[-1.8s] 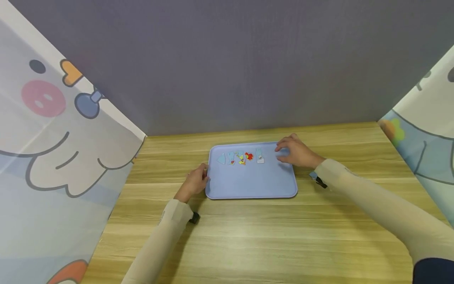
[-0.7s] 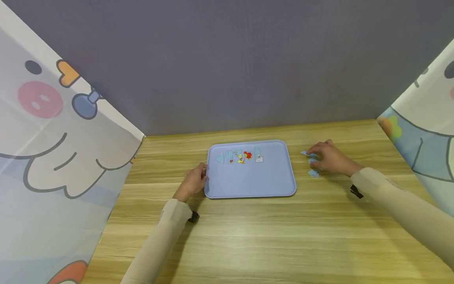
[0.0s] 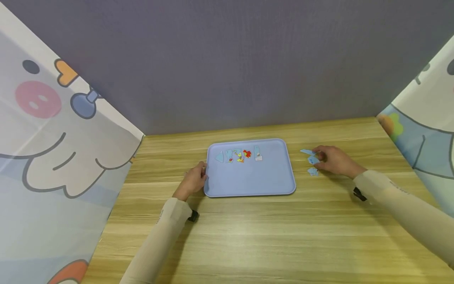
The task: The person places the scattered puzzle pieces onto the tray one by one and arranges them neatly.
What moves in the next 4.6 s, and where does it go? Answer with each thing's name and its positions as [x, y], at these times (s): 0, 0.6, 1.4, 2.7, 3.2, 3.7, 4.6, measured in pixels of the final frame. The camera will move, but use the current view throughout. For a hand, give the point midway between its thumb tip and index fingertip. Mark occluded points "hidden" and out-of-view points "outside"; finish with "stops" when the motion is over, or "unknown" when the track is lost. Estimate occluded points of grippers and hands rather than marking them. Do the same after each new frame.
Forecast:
angular light blue puzzle piece: [313, 160] [309, 166] [313, 165] [301, 155] [285, 152] [270, 152] [268, 153]
right hand: [318, 160] [313, 166] [316, 167] [304, 159] [286, 155] [272, 155] [270, 156]

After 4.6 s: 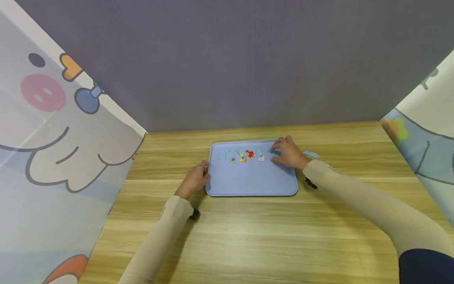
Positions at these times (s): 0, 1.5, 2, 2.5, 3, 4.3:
small rounded blue puzzle piece: [312, 176] [312, 176] [311, 175] [312, 175] [307, 166] [280, 153]
right hand: [273, 157] [314, 164] [313, 178] [315, 179] [310, 169] [282, 154]

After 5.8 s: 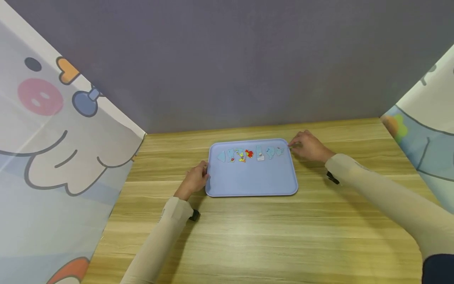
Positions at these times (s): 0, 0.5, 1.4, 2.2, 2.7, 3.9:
elongated light blue puzzle piece: hidden [307, 152] [307, 157] [306, 160] [305, 158] [258, 159]
right hand: [294, 149] [308, 148] [310, 155] [308, 161] [305, 160] [253, 166]

